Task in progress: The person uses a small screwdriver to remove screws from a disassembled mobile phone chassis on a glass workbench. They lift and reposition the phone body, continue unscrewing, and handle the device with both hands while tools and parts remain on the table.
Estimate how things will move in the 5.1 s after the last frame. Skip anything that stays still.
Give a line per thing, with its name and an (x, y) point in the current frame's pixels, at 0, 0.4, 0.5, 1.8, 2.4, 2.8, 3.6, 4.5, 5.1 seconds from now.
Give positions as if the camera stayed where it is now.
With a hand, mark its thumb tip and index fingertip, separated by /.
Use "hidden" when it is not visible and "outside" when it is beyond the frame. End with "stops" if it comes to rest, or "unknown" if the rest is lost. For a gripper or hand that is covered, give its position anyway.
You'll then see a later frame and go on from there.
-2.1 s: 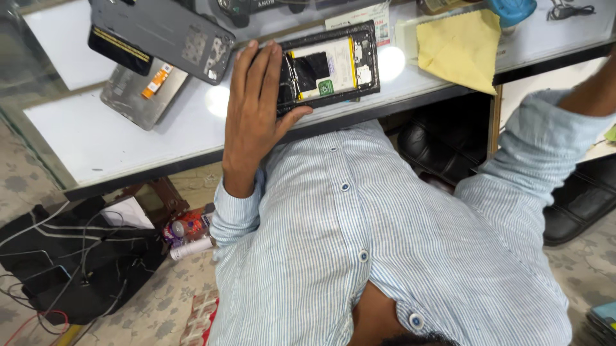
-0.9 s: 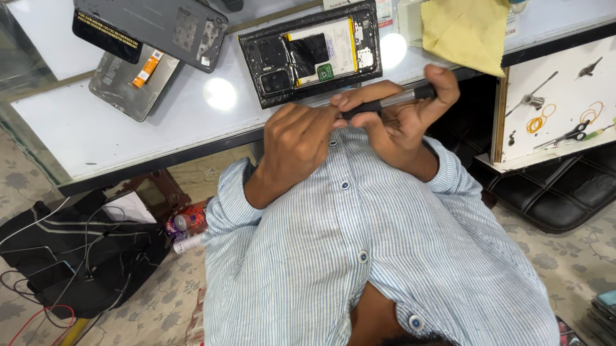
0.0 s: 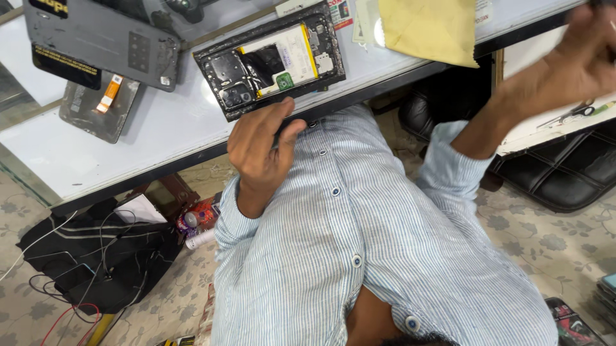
opened phone chassis: (270, 65) (270, 65) (270, 65) (270, 65) (274, 94) (276, 95) (254, 139) (289, 126) (289, 115)
gold screwdriver: hidden hidden hidden (300, 116) (271, 55) (270, 61) hidden hidden hidden
left hand: (307, 120)/(287, 101) (300, 118)/(284, 103) (299, 117)/(283, 104) (295, 107)/(275, 86) (295, 117)/(241, 65) (296, 114)/(245, 66) (290, 130)/(215, 52) (296, 130)/(238, 53) (292, 127)/(254, 72)

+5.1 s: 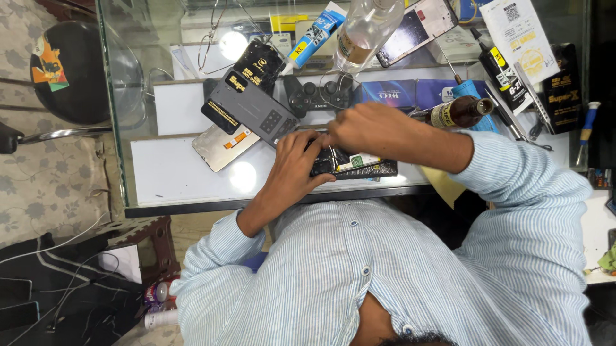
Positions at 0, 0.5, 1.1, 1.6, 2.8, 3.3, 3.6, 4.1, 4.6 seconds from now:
gold screwdriver: hidden hidden hidden hidden (344, 124) (333, 130) (324, 137) (328, 138) (331, 138)
left hand: (334, 182)/(325, 138) (326, 144)/(327, 135) (327, 141)/(324, 136) (326, 136)/(323, 138) (316, 107)/(317, 106) (317, 138)/(317, 133) (317, 145)/(316, 137) (315, 143)/(312, 135) (321, 146)/(320, 140)
right hand: (335, 148)/(336, 136) (335, 139)/(333, 132) (340, 140)/(334, 133) (351, 134)/(339, 130) (368, 131)/(352, 120) (354, 135)/(338, 128) (343, 142)/(330, 134) (316, 141)/(317, 125) (327, 147)/(335, 117)

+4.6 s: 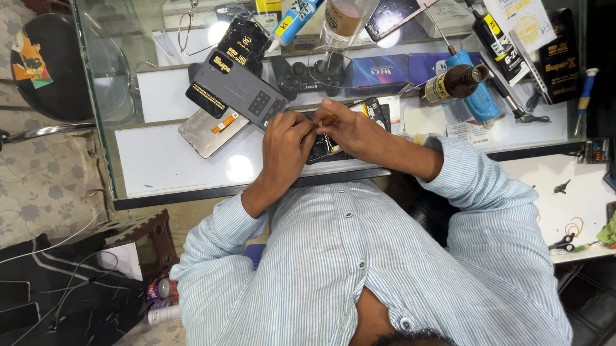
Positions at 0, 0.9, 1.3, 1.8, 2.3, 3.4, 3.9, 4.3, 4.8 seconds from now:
gold screwdriver: (325, 122) (347, 110) (348, 110) (349, 105) (347, 107) hidden hidden hidden hidden
left hand: (316, 131)/(314, 124) (334, 173)/(317, 130) (328, 166)/(319, 137) (324, 151)/(321, 124) (323, 152)/(308, 129) (323, 152)/(319, 128) (324, 150)/(319, 126) (325, 151)/(320, 126) (325, 123)/(327, 116)
right hand: (321, 132)/(328, 99) (332, 123)/(356, 93) (332, 120)/(359, 89) (334, 114)/(360, 88) (329, 117)/(355, 91) (322, 132)/(327, 120) (333, 127)/(336, 121) (343, 127)/(331, 125) (328, 130)/(331, 116)

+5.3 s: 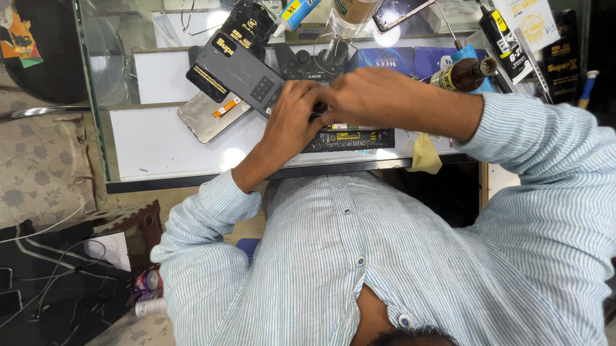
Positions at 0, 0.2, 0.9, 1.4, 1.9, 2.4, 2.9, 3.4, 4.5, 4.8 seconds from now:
opened phone chassis: (345, 125) (344, 127) (345, 123) (338, 114) (331, 120) (339, 119) (341, 115) stops
gold screwdriver: hidden hidden hidden (334, 106) (325, 103) (333, 110) (353, 103) (370, 103) (378, 113) (380, 115)
left hand: (330, 122)/(324, 94) (325, 123)/(325, 105) (324, 119)/(324, 110) (296, 103)/(297, 91) (301, 116)/(297, 110) (319, 114)/(316, 108) (326, 118)/(319, 115) (319, 119)/(321, 119) (316, 112)/(316, 106) (322, 111)/(318, 107)
right hand: (336, 120)/(330, 107) (330, 118)/(323, 108) (339, 112)/(329, 106) (351, 107)/(333, 107) (328, 119)/(325, 109) (346, 112)/(338, 109) (367, 106)/(356, 104) (376, 111)/(370, 106) (384, 118)/(381, 114) (380, 121)/(377, 116)

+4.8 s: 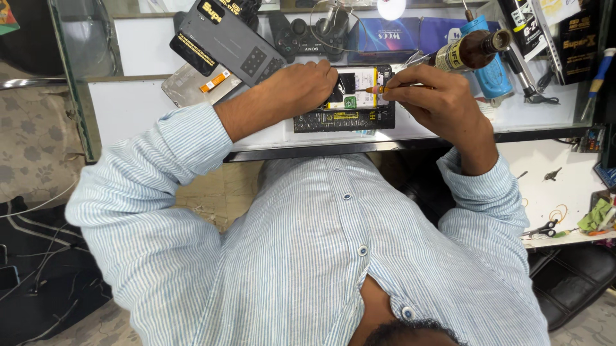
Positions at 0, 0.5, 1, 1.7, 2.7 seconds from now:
gold screwdriver: (387, 89) (391, 91) (394, 101) (404, 98) (397, 97)
left hand: (322, 84)/(319, 80) (313, 90)/(320, 90) (312, 89)/(309, 91) (305, 104)/(313, 92) (329, 94)/(334, 85)
right hand: (387, 96)/(384, 90) (391, 98)/(390, 92) (395, 109)/(395, 102) (408, 105)/(405, 99) (403, 103)/(400, 97)

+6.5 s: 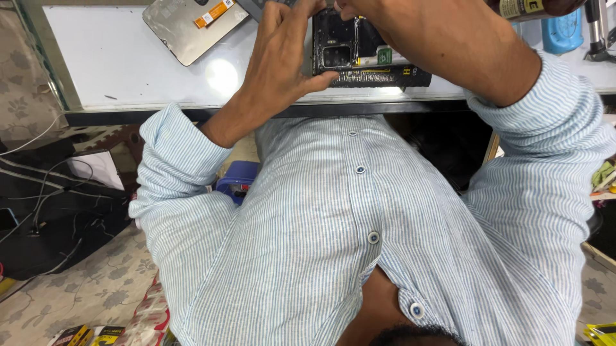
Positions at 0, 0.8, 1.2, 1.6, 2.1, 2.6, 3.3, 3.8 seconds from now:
opened phone chassis: (368, 46) (371, 56) (375, 55) (380, 56) (384, 52) (383, 56) stops
left hand: (334, 79)/outside (335, 89)/outside (338, 87)/(326, 1) (341, 88)/(329, 7) (343, 89)/(331, 7) (344, 90)/(333, 7) (342, 90)/(330, 10) (340, 64)/(329, 12)
right hand: (366, 5)/outside (366, 16)/(345, 13) (366, 37)/(352, 28) (357, 36)/(356, 23) (363, 22)/(337, 10) (361, 28)/(361, 5) (358, 32)/(361, 5) (356, 27)/(348, 4)

